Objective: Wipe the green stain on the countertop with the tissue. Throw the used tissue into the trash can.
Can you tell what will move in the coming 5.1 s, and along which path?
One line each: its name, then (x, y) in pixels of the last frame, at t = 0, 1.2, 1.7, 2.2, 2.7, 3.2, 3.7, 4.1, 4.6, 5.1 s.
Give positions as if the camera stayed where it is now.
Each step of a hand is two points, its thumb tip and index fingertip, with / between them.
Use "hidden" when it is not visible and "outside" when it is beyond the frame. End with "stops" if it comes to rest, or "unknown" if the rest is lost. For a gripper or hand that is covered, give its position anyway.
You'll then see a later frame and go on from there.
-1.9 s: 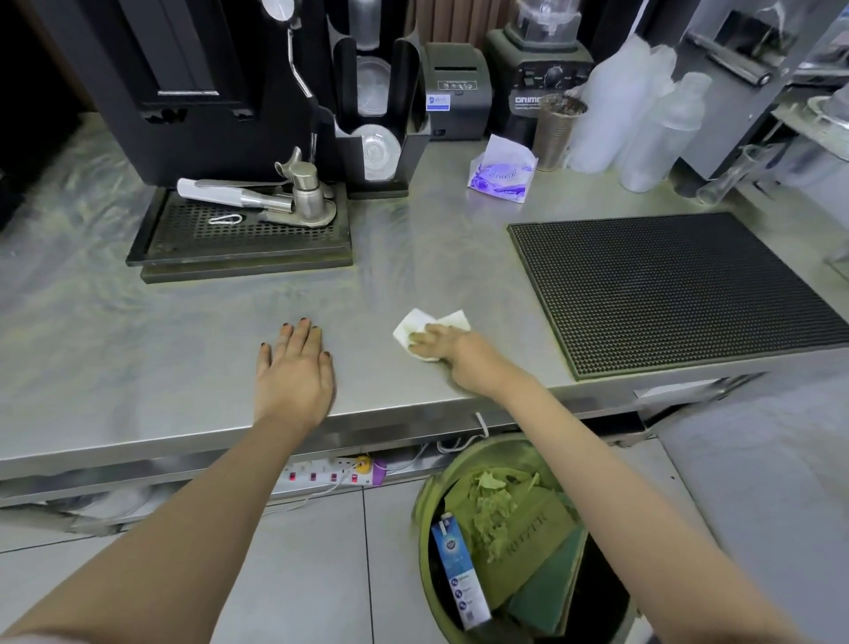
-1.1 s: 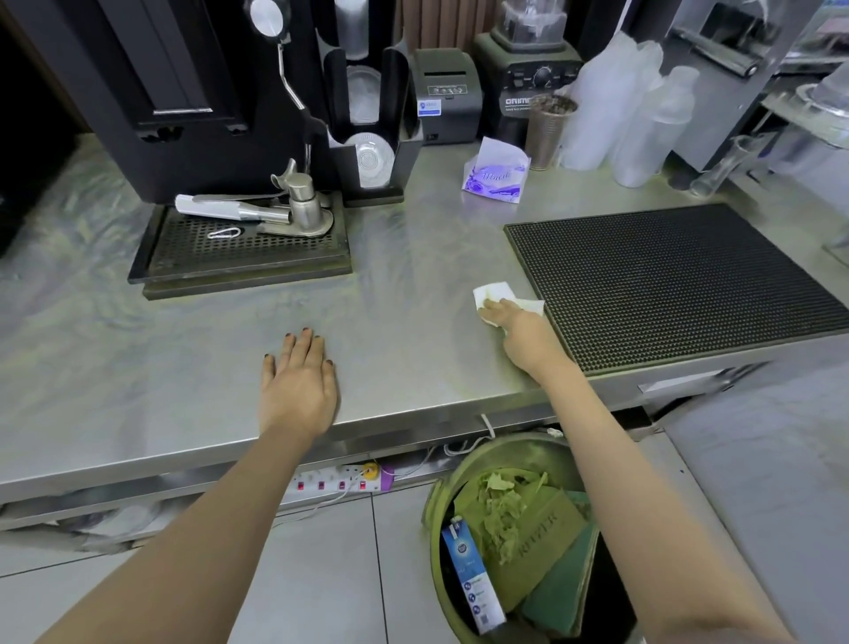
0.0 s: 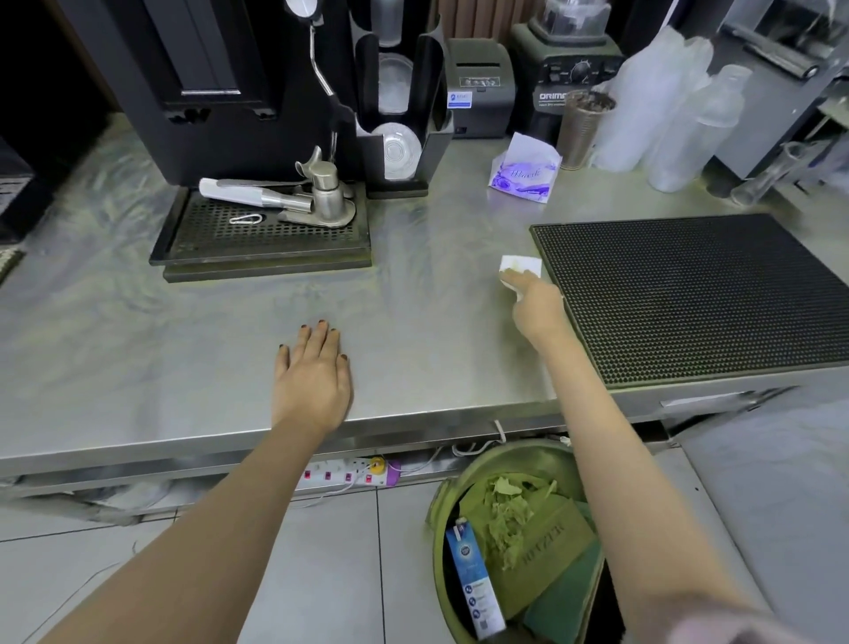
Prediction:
white tissue with green stains: (521, 272) (439, 323) (535, 333) (543, 403) (424, 269) (539, 382) (664, 467) (740, 514) (764, 455) (482, 399)
left hand: (338, 352)/(331, 325) (338, 353)/(331, 325) (338, 352)/(332, 326) (337, 353)/(332, 327) (337, 352)/(332, 325) (341, 351)/(333, 323) (570, 443)/(567, 358) (676, 473)/(694, 497) (676, 430)/(677, 447) (424, 377)/(433, 381)
right hand: (525, 299)/(504, 276) (444, 355)/(416, 338) (528, 376)/(510, 334) (507, 436)/(518, 379) (420, 283)/(411, 271) (523, 419)/(512, 374) (703, 487)/(674, 453) (785, 499)/(799, 485) (809, 470)/(779, 489) (521, 396)/(531, 368)

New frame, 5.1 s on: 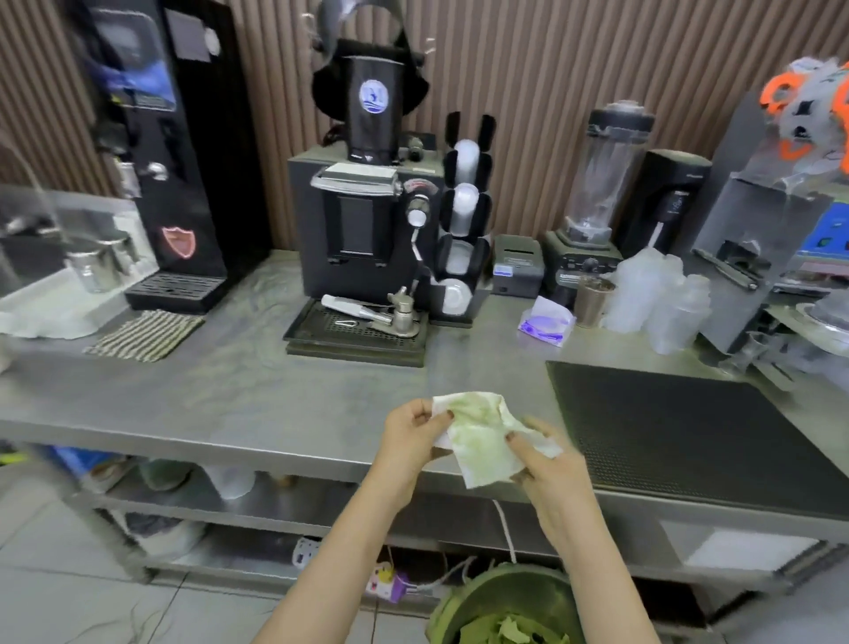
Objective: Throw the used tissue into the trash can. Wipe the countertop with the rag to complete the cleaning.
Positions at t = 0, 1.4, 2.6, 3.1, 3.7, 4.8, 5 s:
white tissue with green stains: (482, 434) (158, 314) (151, 330) (149, 327) (161, 342) (241, 338) (238, 330)
left hand: (450, 415)/(454, 416) (127, 290)/(158, 303) (126, 324)/(150, 317) (115, 319)/(143, 312) (134, 319)/(147, 304) (236, 311)/(254, 301) (192, 315)/(217, 310)
right hand: (505, 436)/(514, 421) (187, 305)/(173, 301) (141, 329)/(167, 345) (146, 329)/(163, 348) (186, 325)/(196, 325) (260, 346)/(265, 344) (230, 340)/(239, 325)

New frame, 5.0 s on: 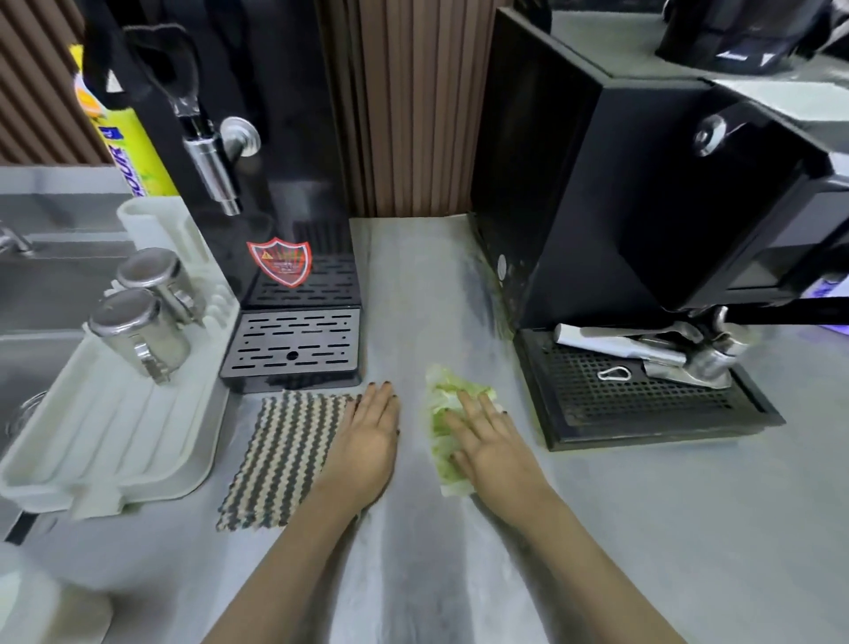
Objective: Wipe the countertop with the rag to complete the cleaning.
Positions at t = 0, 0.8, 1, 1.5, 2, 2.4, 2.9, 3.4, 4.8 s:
white tissue with green stains: (455, 422) (464, 424) (461, 406) (459, 393) (429, 408) (420, 371) (402, 326) (421, 319) (389, 333)
left hand: (387, 424)/(393, 383) (386, 435)/(371, 388) (386, 435)/(371, 388) (387, 433)/(372, 387) (386, 420)/(372, 378) (384, 417)/(368, 377) (382, 415)/(367, 375) (381, 416)/(365, 375) (380, 417)/(367, 386)
right hand: (455, 448)/(448, 409) (446, 490)/(452, 501) (433, 459)/(442, 413) (426, 428)/(445, 396) (409, 423)/(427, 384) (401, 383)/(412, 357) (395, 338)/(392, 326) (412, 334)/(414, 312) (389, 352)/(374, 335)

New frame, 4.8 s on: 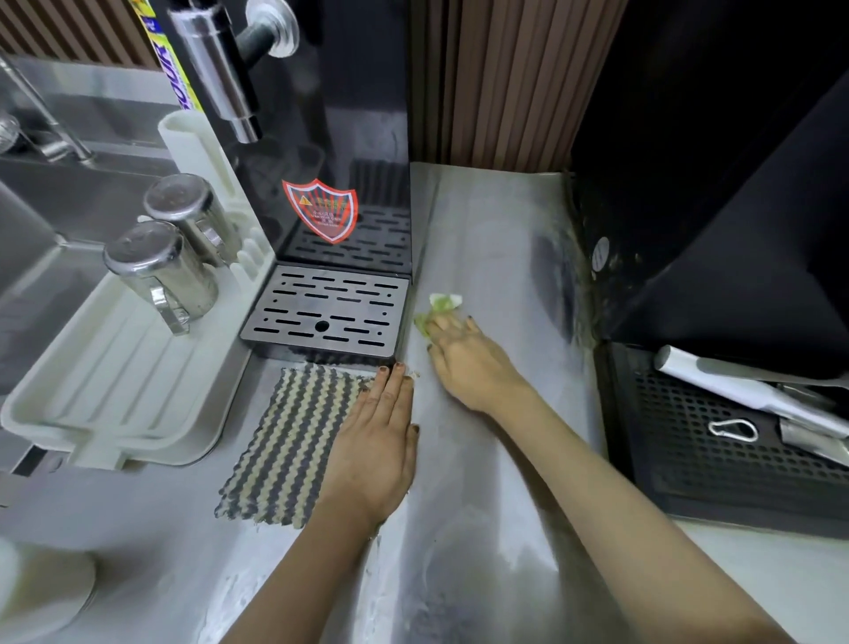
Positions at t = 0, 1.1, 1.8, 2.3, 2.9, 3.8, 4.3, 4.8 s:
white tissue with green stains: (439, 315) (570, 315) (581, 384) (582, 373) (555, 431) (460, 502) (517, 572) outside
left hand: (411, 419)/(402, 376) (413, 425)/(406, 368) (413, 425)/(404, 371) (419, 425)/(404, 371) (399, 483)/(385, 426) outside/(268, 573) outside/(264, 575) outside/(334, 600)
right hand: (435, 340)/(420, 314) (526, 327)/(570, 328) (534, 402)/(579, 393) (530, 394)/(579, 384) (524, 470)/(549, 424) (419, 554)/(458, 486) (459, 636)/(500, 560) outside

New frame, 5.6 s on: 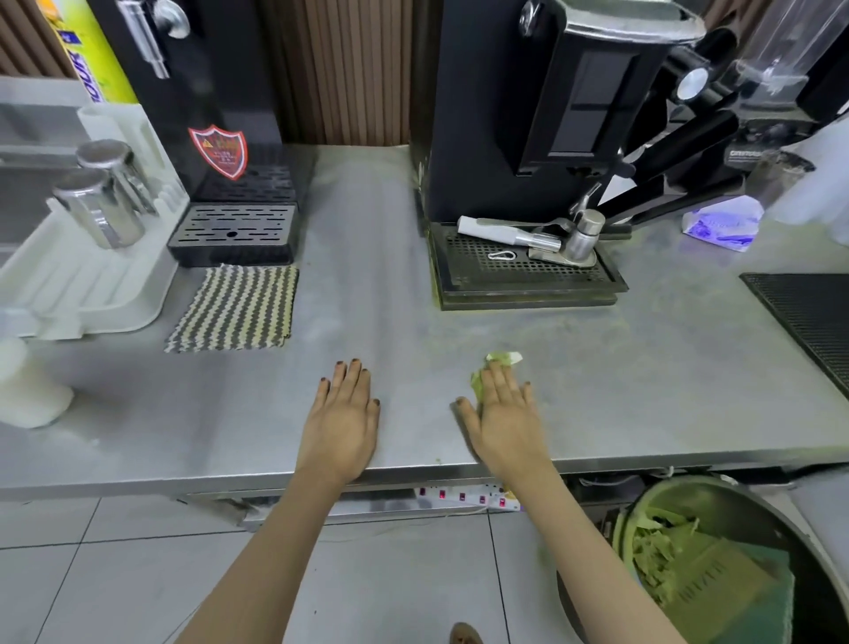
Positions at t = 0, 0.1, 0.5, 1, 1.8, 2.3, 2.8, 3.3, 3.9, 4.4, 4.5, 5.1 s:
white tissue with green stains: (494, 369) (519, 353) (460, 360) (453, 365) (482, 323) (443, 327) (474, 355) (491, 405) (454, 445) (509, 424) (578, 406) (608, 343)
left hand: (371, 392)/(363, 360) (370, 394)/(361, 361) (371, 394)/(359, 362) (368, 393)/(358, 363) (368, 393)/(358, 364) (369, 394)/(357, 363) (369, 394)/(356, 366) (366, 393)/(356, 362) (368, 393)/(357, 364) (453, 392)/(440, 360) stops
right hand: (462, 395)/(487, 364) (477, 371)/(510, 347) (443, 380)/(448, 351) (445, 380)/(442, 357) (455, 344)/(475, 327) (424, 343)/(436, 325) (451, 373)/(464, 355) (460, 430)/(487, 406) (428, 482)/(443, 451) (491, 451)/(495, 423) (565, 422)/(564, 406) (579, 351)/(602, 345)

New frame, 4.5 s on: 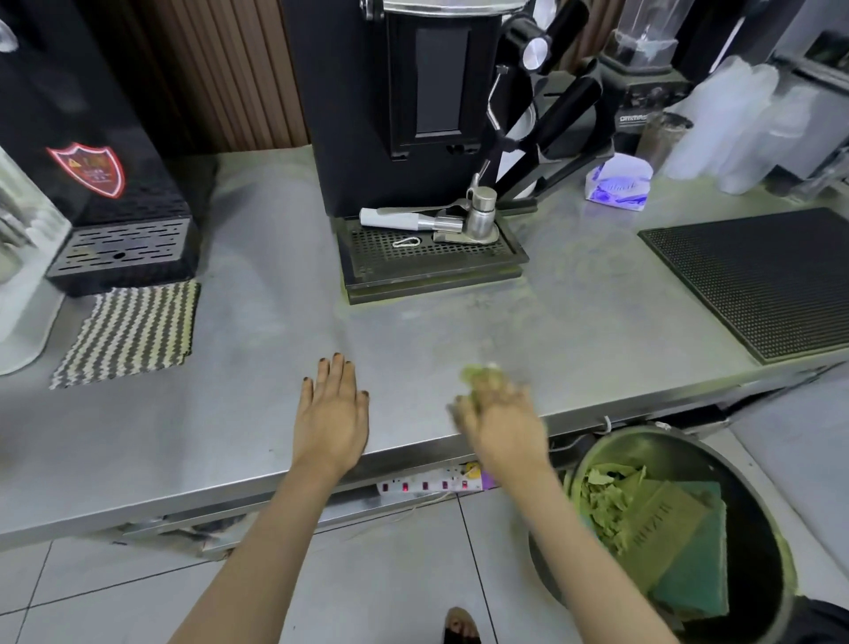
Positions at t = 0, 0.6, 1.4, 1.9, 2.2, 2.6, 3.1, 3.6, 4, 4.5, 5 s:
white tissue with green stains: (480, 378) (510, 313) (503, 340) (520, 306) (473, 339) (420, 336) (421, 356) (480, 378) (598, 364) (632, 336) (563, 276)
left hand: (359, 385)/(346, 354) (360, 387)/(345, 355) (359, 387)/(343, 360) (360, 388)/(343, 361) (360, 386)/(344, 361) (360, 387)/(344, 359) (359, 387)/(343, 358) (363, 388)/(345, 357) (360, 388)/(345, 357) (486, 358)/(473, 331) (506, 357)/(473, 335)
right hand: (464, 396)/(473, 380) (480, 325)/(510, 317) (483, 364)/(502, 350) (494, 315)/(517, 306) (459, 351)/(460, 339) (405, 360)/(408, 331) (407, 388)/(410, 358) (458, 410)/(474, 389) (577, 374)/(594, 364) (614, 343)/(628, 334) (553, 284)/(554, 276)

